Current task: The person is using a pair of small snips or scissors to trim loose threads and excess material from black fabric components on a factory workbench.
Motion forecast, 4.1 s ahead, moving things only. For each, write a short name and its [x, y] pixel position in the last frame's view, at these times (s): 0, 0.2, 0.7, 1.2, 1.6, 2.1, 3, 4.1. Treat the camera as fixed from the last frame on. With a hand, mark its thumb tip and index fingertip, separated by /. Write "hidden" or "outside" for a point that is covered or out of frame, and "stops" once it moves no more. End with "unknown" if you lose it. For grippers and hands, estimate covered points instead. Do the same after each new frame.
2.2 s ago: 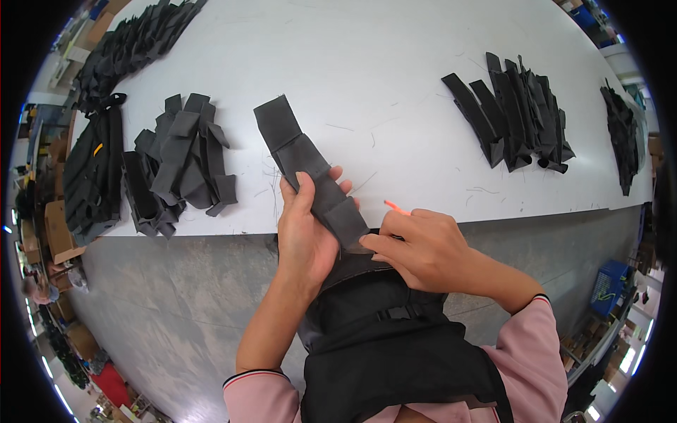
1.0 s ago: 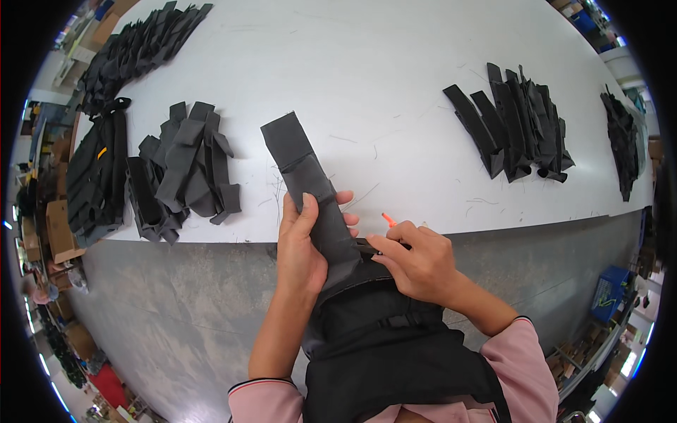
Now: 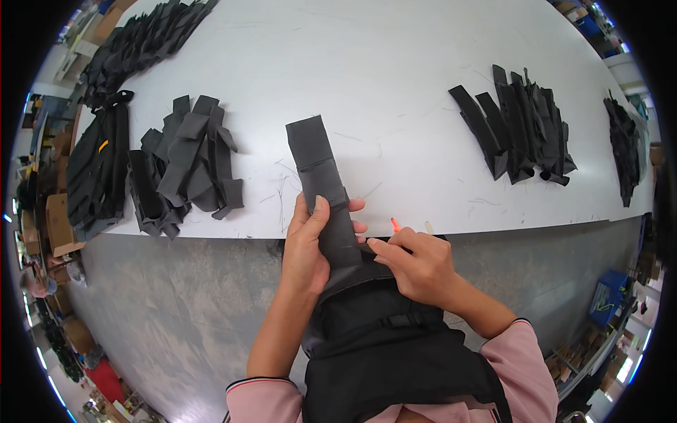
dark gray fabric strip: [325, 196] [326, 197] [326, 202] [343, 213] [359, 234] [344, 277] [345, 261] [347, 266]
thread snips with orange cord: [372, 246] [372, 257] [365, 252] [398, 256] [400, 182] [377, 203] [386, 248] [384, 250]
left hand: [321, 194]/[331, 189] [320, 197]/[333, 192] [319, 200]/[334, 196] [333, 209]/[341, 196] [363, 262]/[340, 228] [359, 256]/[347, 240] [359, 267]/[351, 232] [361, 273]/[358, 253]
right hand: [384, 259]/[376, 243] [375, 262]/[375, 248] [366, 266]/[367, 254] [387, 256]/[383, 228] [378, 183]/[374, 196] [360, 208]/[366, 195] [382, 257]/[386, 240] [380, 259]/[383, 239]

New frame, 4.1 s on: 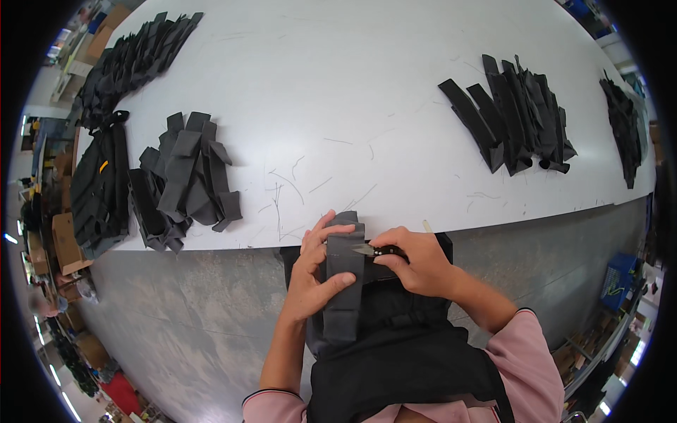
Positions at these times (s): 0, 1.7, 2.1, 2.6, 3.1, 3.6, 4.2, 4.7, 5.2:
dark gray fabric strip: [344, 270] [340, 227] [342, 228] [343, 228] [339, 230] [340, 231] [345, 234] [343, 238] [346, 240]
thread snips with orange cord: [380, 252] [365, 241] [365, 245] [381, 234] [376, 242] [370, 240] [350, 203] [391, 249] [378, 251]
left hand: [357, 276]/[355, 256] [357, 242]/[349, 241] [354, 245]/[345, 242] [351, 240]/[342, 238] [335, 239]/[332, 232] [336, 240]/[337, 236] [337, 235]/[346, 226] [330, 217]/[341, 221] [336, 219]/[345, 221]
right hand: [377, 260]/[378, 241] [376, 247]/[370, 228] [373, 250]/[366, 233] [378, 244]/[377, 224] [380, 251]/[380, 230] [383, 248]/[379, 232] [339, 216]/[342, 222] [385, 257]/[389, 235] [385, 259]/[385, 244]

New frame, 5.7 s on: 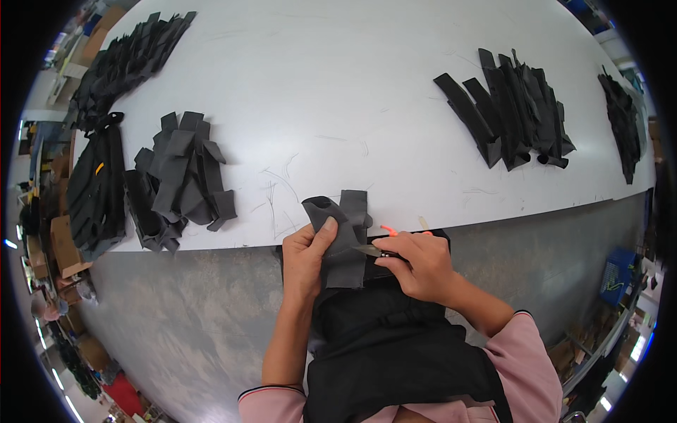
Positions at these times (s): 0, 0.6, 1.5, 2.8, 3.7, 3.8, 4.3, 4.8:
dark gray fabric strip: [343, 241] [349, 245] [349, 244] [183, 154] [206, 156] [204, 156] [168, 164] [179, 159]
thread snips with orange cord: [377, 252] [374, 261] [365, 257] [449, 147] [426, 166] [426, 168] [420, 168] [418, 172]
black fabric strip: [468, 116] [468, 116] [468, 116] [423, 129] [401, 159] [401, 162] [394, 163] [391, 169]
pile of gray fabric strips: [177, 181] [177, 181] [177, 181] [177, 181] [173, 192] [171, 195] [158, 194] [158, 193]
left hand: [332, 220]/[342, 224] [343, 225]/[351, 232] [344, 221]/[353, 230] [217, 185]/[192, 163] [216, 174]/[174, 146] [207, 179]/[171, 147] [166, 211]/[141, 169] [189, 196]/[147, 170]
right hand: [379, 259]/[379, 241] [368, 276]/[370, 258] [373, 273]/[375, 256] [428, 152]/[439, 130] [411, 180]/[417, 159] [409, 181]/[416, 161] [405, 183]/[411, 162] [402, 189]/[408, 167]

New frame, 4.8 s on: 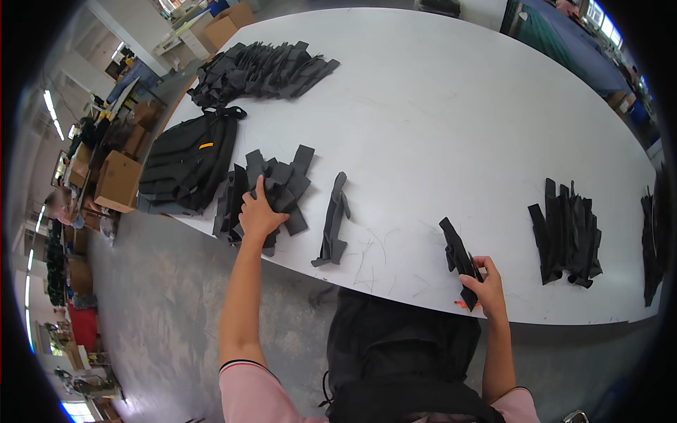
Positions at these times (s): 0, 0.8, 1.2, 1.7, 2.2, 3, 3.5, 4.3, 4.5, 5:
thread snips with orange cord: [477, 270] [473, 273] [472, 273] [428, 266] [438, 281] [440, 290] [433, 291] [432, 308] [429, 311] [424, 311]
black fabric strip: [460, 261] [457, 262] [458, 266] [412, 256] [437, 255] [426, 294] [434, 295] [420, 304] [415, 307] [419, 311]
dark gray fabric strip: [333, 220] [333, 220] [295, 191] [289, 196] stops
left hand: [286, 217]/[259, 176] [311, 209]/[288, 176] [289, 218]/[291, 205] [420, 261]/[419, 241] [420, 277]/[414, 254] [401, 266]/[408, 282] [407, 267]/[412, 285] [404, 280]/[410, 292] [404, 283]/[410, 295] [411, 283]/[415, 299]
right hand: [462, 279]/[470, 264] [457, 282]/[466, 267] [459, 284]/[467, 268] [413, 282]/[418, 261] [425, 281]/[437, 264] [435, 300]/[444, 281] [433, 298]/[438, 284] [443, 314]/[438, 302] [440, 319]/[434, 306] [439, 319]/[430, 307]

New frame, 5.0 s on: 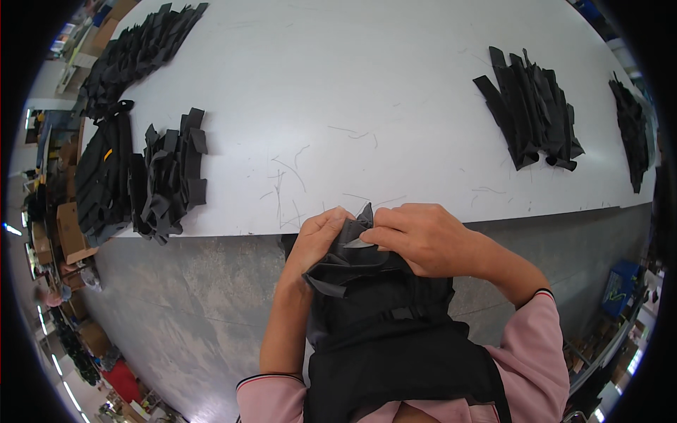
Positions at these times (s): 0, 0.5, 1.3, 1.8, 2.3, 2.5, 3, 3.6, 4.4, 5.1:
thread snips with orange cord: [364, 242] [377, 239] [387, 269] [386, 225] [370, 229] [374, 233] [397, 215] [367, 251] [357, 263] [351, 233]
black fabric strip: [343, 254] [347, 249] [369, 209] [339, 201] [333, 201] [333, 200] [329, 201] [320, 203] [322, 206] [320, 197]
left hand: [340, 209]/[353, 226] [340, 207]/[352, 223] [351, 218]/[349, 197] [358, 239]/[350, 207] [355, 234]/[338, 204] [356, 233]/[337, 204] [355, 232]/[339, 198] [290, 197]/[328, 178] [291, 202]/[328, 178] [303, 212]/[330, 188]
right hand: [387, 246]/[368, 236] [392, 243]/[372, 227] [390, 247]/[380, 239] [388, 237]/[380, 210] [386, 246]/[380, 223] [387, 245]/[381, 225] [391, 224]/[394, 201] [366, 261]/[365, 239] [365, 269]/[358, 254] [363, 237]/[356, 224]

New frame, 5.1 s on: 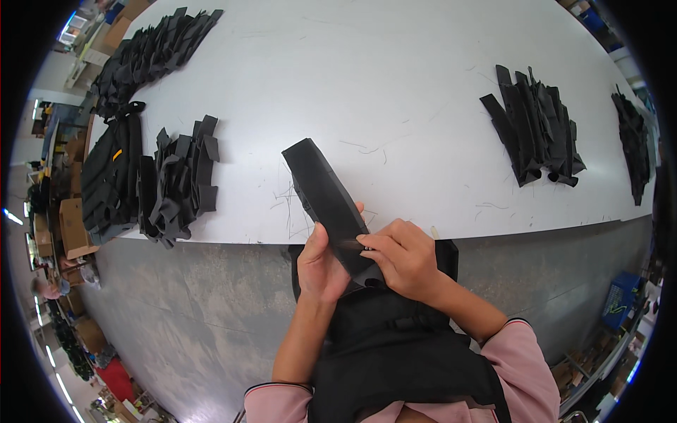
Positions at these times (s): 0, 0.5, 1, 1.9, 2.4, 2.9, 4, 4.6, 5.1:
thread snips with orange cord: [360, 245] [393, 245] [394, 244] [394, 247] [396, 247] [385, 248] [365, 264] [376, 263] [396, 244]
black fabric strip: [330, 209] [333, 211] [335, 209] [334, 214] [336, 214] [337, 216] [344, 223] [346, 227] [344, 230]
left hand: [314, 224]/[340, 201] [315, 221]/[335, 203] [319, 221]/[341, 208] [316, 224]/[337, 208] [317, 223]/[340, 207] [317, 222]/[341, 215] [340, 218]/[349, 245] [337, 224]/[356, 245] [340, 226]/[343, 208]
right hand: [371, 249]/[365, 237] [390, 248]/[394, 234] [395, 249]/[398, 236] [388, 256]/[389, 238] [390, 257]/[389, 239] [391, 252]/[391, 238] [365, 270]/[364, 256] [366, 273]/[366, 254] [387, 253]/[395, 226]

